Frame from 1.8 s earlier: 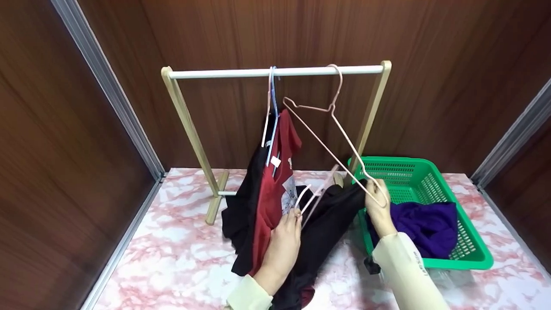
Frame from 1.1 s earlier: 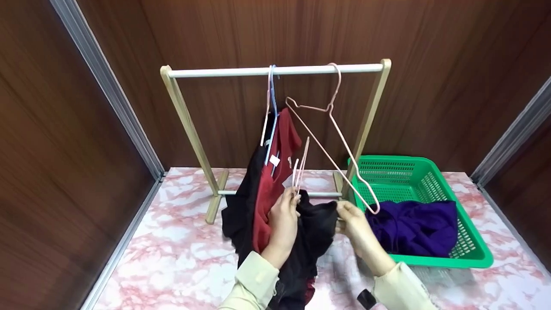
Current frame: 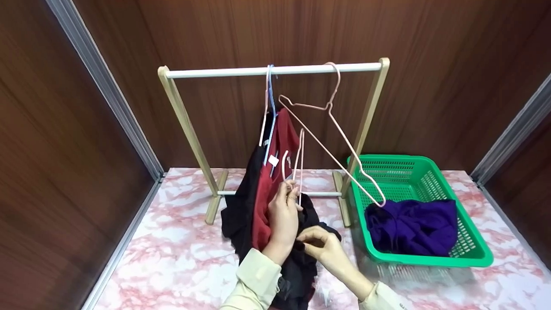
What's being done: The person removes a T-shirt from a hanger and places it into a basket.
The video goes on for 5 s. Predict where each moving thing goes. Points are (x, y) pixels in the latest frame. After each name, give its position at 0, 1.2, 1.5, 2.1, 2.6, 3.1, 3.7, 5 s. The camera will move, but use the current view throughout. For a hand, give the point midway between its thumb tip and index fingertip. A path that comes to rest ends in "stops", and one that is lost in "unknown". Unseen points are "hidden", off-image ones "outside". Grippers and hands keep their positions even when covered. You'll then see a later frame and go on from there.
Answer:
pink hanger: (299, 177) (304, 180) (306, 181) (304, 179) (297, 174) (293, 172) (292, 173) (305, 167)
left hand: (303, 183) (307, 185) (311, 199) (314, 204) (307, 192) (300, 183) (299, 177) (310, 152)
right hand: (302, 238) (308, 238) (314, 234) (317, 237) (317, 245) (322, 257) (329, 265) unknown

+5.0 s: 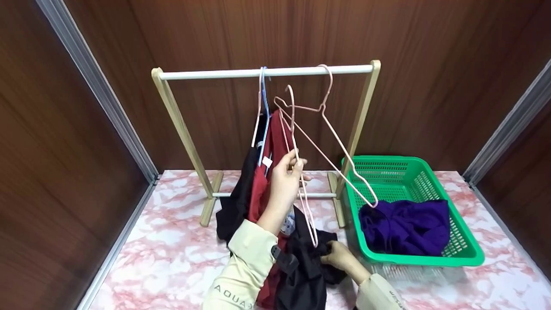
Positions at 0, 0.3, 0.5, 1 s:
black T-shirt: hidden (306, 267) (308, 267) (320, 255)
left hand: (304, 153) (306, 148) (305, 147) (305, 141)

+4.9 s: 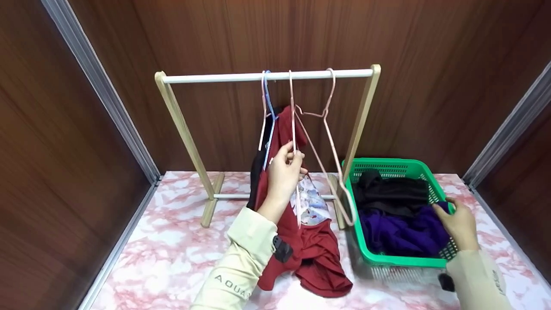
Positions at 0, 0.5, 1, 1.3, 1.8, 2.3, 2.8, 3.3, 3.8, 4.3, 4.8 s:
left hand: (301, 144) (298, 145) (293, 141) (274, 136) (278, 145) (280, 149) (277, 150) (279, 152) stops
right hand: (445, 200) (460, 217) stops

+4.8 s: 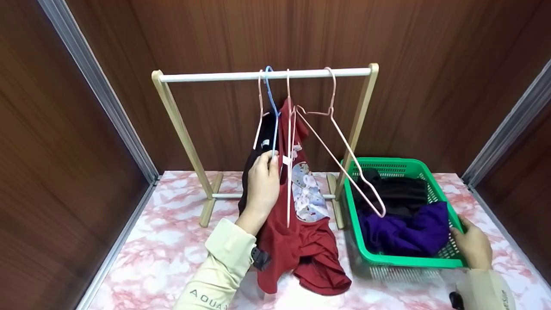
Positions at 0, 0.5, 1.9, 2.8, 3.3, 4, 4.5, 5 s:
red printed T-shirt: (298, 217) (298, 213) (300, 219) (301, 226) (302, 228) (302, 229) (303, 232) (306, 237)
blue hanger: (275, 135) (273, 134) (275, 157) (279, 180) (281, 188) (282, 191) (287, 199) (295, 207)
left hand: (280, 151) (278, 150) (283, 180) (287, 204) (288, 212) (289, 217) (294, 225) (299, 233)
right hand: (459, 217) (459, 217) (460, 217) (460, 217) (450, 209) (328, 207) (304, 178) (302, 184)

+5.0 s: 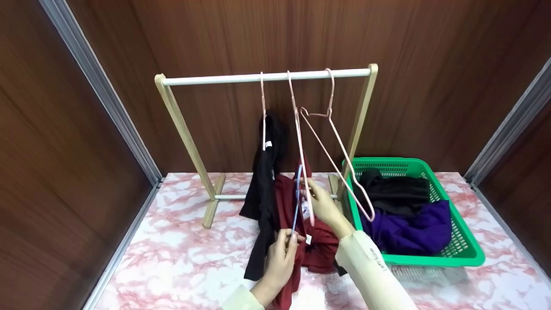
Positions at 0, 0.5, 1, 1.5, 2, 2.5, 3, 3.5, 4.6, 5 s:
red printed T-shirt: (308, 237) (309, 233) (312, 233) (311, 232) (310, 232) (309, 232) (311, 231) (312, 233) (302, 244) (299, 248)
blue hanger: (297, 207) (302, 210) (302, 209) (299, 211) (295, 215) (297, 216) (303, 215) (300, 210) (281, 192) (281, 192)
left hand: (302, 233) (303, 222) (307, 209) (303, 212) (292, 217) (292, 220) (290, 220) (290, 218) (281, 197) (281, 197)
right hand: (304, 184) (311, 191) (312, 195) (321, 179) (341, 174) (355, 177) (362, 187) (349, 193) (303, 222) (298, 234)

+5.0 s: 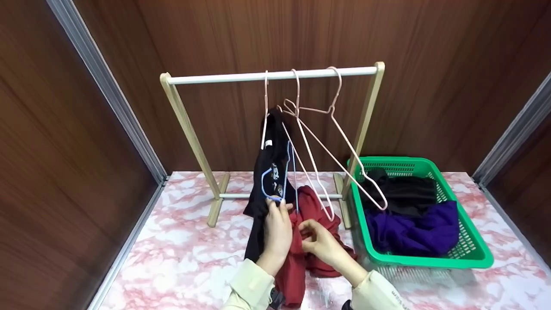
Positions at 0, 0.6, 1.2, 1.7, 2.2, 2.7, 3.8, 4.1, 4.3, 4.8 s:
red printed T-shirt: (303, 248) (302, 247) (303, 251) (307, 252) (307, 253) (308, 254) (326, 239) (358, 227) (369, 226) (395, 205)
blue hanger: (285, 191) (286, 189) (285, 187) (282, 172) (283, 157) (284, 165) (285, 165) (284, 159) (283, 153) (284, 145)
left hand: (286, 196) (290, 195) (296, 209) (295, 188) (293, 166) (292, 150) (290, 143) (288, 137) (286, 131) (287, 122)
right hand: (303, 234) (306, 232) (310, 237) (318, 241) unknown

